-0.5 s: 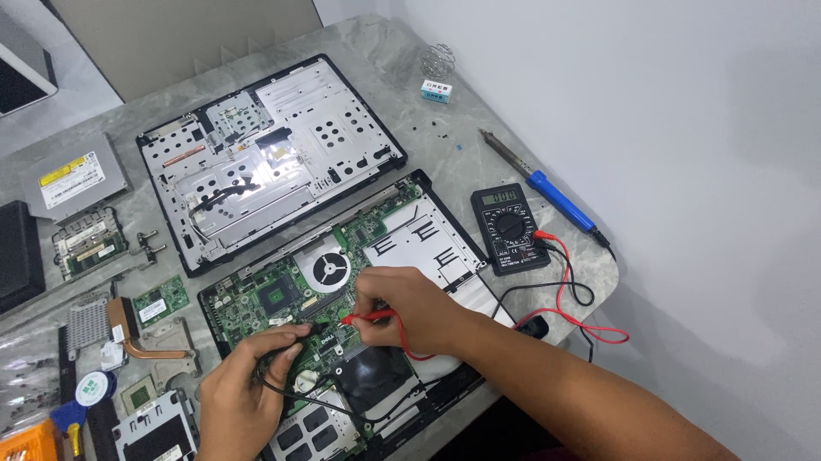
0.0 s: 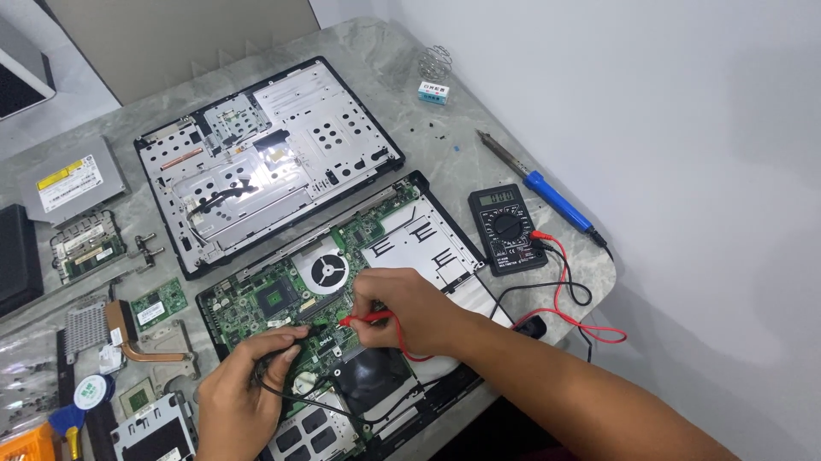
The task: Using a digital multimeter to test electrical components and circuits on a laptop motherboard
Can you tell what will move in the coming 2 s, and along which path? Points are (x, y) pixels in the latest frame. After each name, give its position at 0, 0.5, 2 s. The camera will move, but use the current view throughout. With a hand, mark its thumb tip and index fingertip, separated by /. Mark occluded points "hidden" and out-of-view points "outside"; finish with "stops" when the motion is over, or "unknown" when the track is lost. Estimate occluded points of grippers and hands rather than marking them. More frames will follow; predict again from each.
red multimeter probe: (364, 318) (366, 316) (442, 345)
black multimeter probe: (294, 341) (294, 342) (379, 393)
left hand: (292, 352)/(293, 344) (291, 353)/(293, 345) outside/(409, 422)
right hand: (354, 324)/(370, 320) (354, 323)/(368, 321) (486, 401)/(429, 406)

